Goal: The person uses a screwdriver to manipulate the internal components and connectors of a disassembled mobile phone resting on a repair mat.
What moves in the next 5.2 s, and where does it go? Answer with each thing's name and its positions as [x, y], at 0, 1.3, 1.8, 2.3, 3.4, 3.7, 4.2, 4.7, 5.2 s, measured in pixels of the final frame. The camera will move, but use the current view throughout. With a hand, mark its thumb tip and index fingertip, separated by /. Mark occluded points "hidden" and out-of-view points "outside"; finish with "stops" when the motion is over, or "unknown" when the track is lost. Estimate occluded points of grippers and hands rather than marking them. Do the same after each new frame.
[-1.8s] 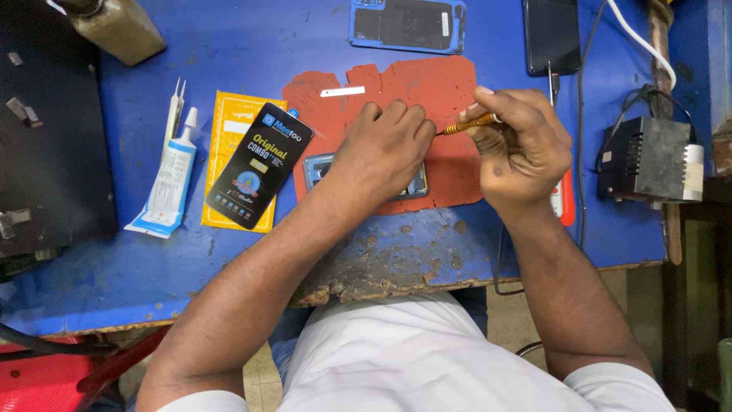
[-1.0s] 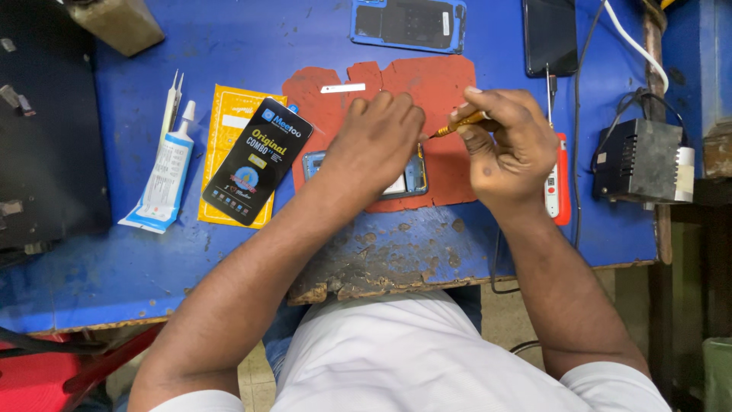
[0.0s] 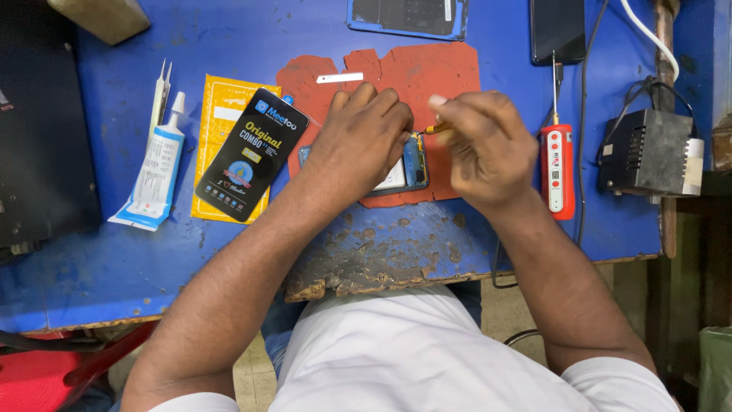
gold precision screwdriver: [443, 126] [470, 112] [461, 121] [440, 134] [425, 144] [423, 145] [433, 145] stops
left hand: [405, 136]/[404, 127] [422, 129]/[423, 119] [406, 126]/[408, 102] [370, 112]/[365, 93] [380, 149]/[382, 125] [380, 150]/[382, 129] [382, 148]/[382, 126] stops
right hand: [448, 117]/[438, 98] [463, 107]/[472, 78] [454, 116]/[470, 87] [433, 131]/[438, 103] [428, 133]/[426, 132] [444, 136]/[429, 136] [435, 131]/[439, 130] [439, 129]/[438, 128] [439, 127]/[436, 128]

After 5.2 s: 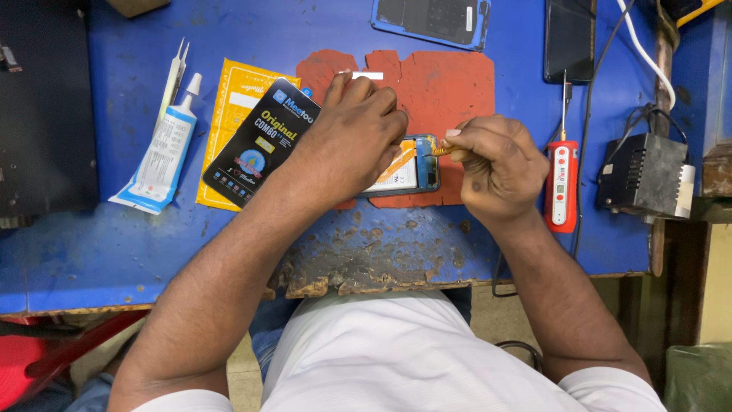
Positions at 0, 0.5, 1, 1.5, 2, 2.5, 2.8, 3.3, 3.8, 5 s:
gold precision screwdriver: [448, 149] [424, 162] [425, 153] [436, 147] [443, 143] [445, 143] [445, 142] [439, 142] [461, 141] [446, 148]
left hand: [395, 151]/[399, 125] [398, 153]/[398, 131] [396, 149]/[398, 127] [396, 150]/[398, 129] [398, 151]/[399, 130] [398, 146]/[399, 128] [399, 152]/[400, 131] [403, 154]/[402, 133] [422, 161]/[423, 144] [385, 108]/[376, 89]
right hand: [455, 133]/[456, 132] [415, 179]/[406, 173] [449, 157]/[418, 147] [449, 142]/[429, 133] [440, 141]/[441, 128] [457, 134]/[447, 130] [455, 135]/[446, 123] [449, 147]/[436, 122] [471, 129]/[481, 109] [449, 146]/[445, 137]

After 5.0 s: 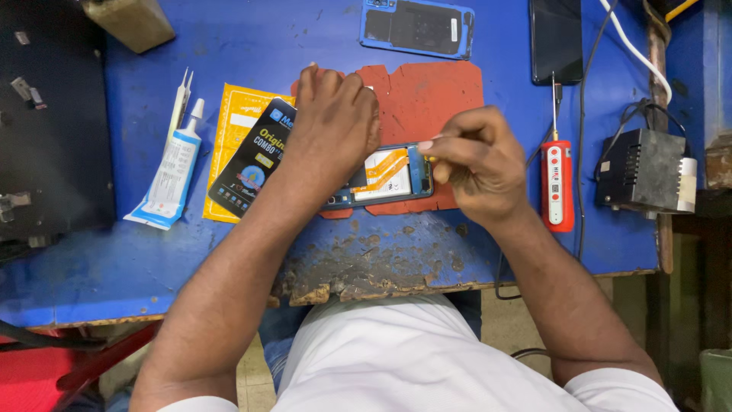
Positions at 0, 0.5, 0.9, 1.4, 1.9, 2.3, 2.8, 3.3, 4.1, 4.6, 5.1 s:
gold precision screwdriver: [432, 156] [439, 152] [441, 149] [438, 151] [436, 151] [453, 148] [453, 157] [450, 157] [454, 152] [453, 153] [430, 176]
left hand: [376, 121]/[367, 105] [372, 115]/[372, 102] [407, 159]/[405, 147] [417, 169]/[416, 149] [416, 165]/[420, 148] [417, 170]/[418, 153] [427, 156]/[418, 148] [388, 124]/[384, 109] [365, 120]/[374, 112] [400, 169]/[407, 157] [395, 170]/[406, 164]
right hand: [437, 153]/[428, 145] [445, 160]/[437, 141] [447, 143]/[433, 132] [451, 146]/[435, 130] [450, 145]/[438, 127] [464, 141]/[457, 115] [448, 149]/[453, 126] [447, 149]/[448, 130] [439, 157]/[452, 127] [436, 157]/[449, 128] [422, 173]/[421, 166]

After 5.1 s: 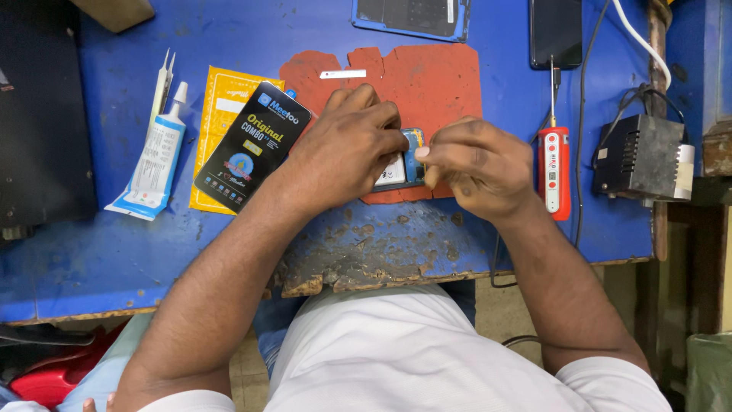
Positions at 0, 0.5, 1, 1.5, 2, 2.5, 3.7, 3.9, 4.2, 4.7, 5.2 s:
gold precision screwdriver: [429, 164] [436, 152] [436, 147] [439, 146] [439, 146] [448, 145] [480, 129] [457, 149] [435, 161] [432, 166] [421, 176]
left hand: [393, 158]/[404, 151] [392, 157]/[404, 149] [387, 158]/[403, 149] [395, 157]/[405, 149] [394, 156]/[404, 148] [401, 154]/[404, 143] [420, 142]/[417, 133] [364, 110]/[364, 92] [362, 105]/[369, 92] [363, 110]/[373, 99] [393, 162]/[395, 160]
right hand: [421, 160]/[420, 153] [444, 138]/[431, 138] [448, 139]/[433, 129] [437, 145]/[435, 128] [440, 141]/[434, 124] [448, 139]/[445, 113] [472, 133]/[492, 103] [452, 145]/[462, 123] [433, 161]/[433, 139] [427, 157]/[425, 147] [421, 176]/[413, 180]

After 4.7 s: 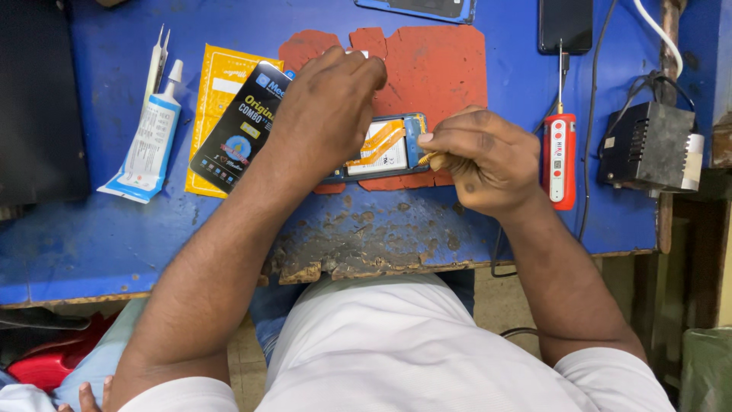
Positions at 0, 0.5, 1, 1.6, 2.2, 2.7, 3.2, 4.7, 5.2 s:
gold precision screwdriver: [432, 154] [422, 164] [419, 161] [423, 152] [426, 155] [426, 156] [446, 156] stops
left hand: [363, 96]/[373, 85] [393, 151]/[394, 148] [388, 151]/[391, 148] [389, 156]/[391, 153] [390, 156]/[392, 154] [392, 156]/[392, 153] [394, 161]/[402, 155] [359, 80]/[368, 68] [370, 96]/[388, 86]
right hand: [427, 146]/[426, 135] [421, 165]/[413, 168] [448, 159]/[413, 153] [427, 145]/[422, 137] [438, 154]/[423, 136] [435, 152]/[423, 140] [446, 149]/[448, 129] [443, 159]/[436, 159] [464, 155]/[446, 140]

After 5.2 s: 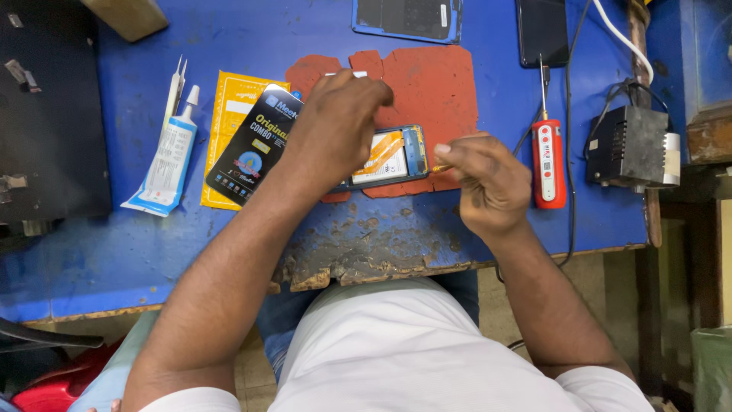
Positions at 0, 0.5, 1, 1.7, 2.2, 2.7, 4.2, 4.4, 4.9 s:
gold precision screwdriver: [444, 167] [450, 164] [440, 172] [442, 169] [440, 163] [441, 161] [447, 163] [458, 163] [490, 152]
left hand: [370, 112]/[386, 102] [392, 172]/[411, 164] [407, 181]/[411, 171] [397, 137]/[394, 121] [397, 120]/[408, 95] [406, 170]/[416, 156] [415, 173]/[414, 166] [420, 182]/[418, 168] [377, 108]/[378, 99]
right hand: [461, 162]/[442, 147] [460, 150]/[456, 143] [460, 179]/[452, 187] [442, 171]/[443, 171] [451, 159]/[437, 150] [445, 161]/[437, 143] [462, 159]/[455, 139] [468, 156]/[470, 137] [492, 149]/[518, 132]

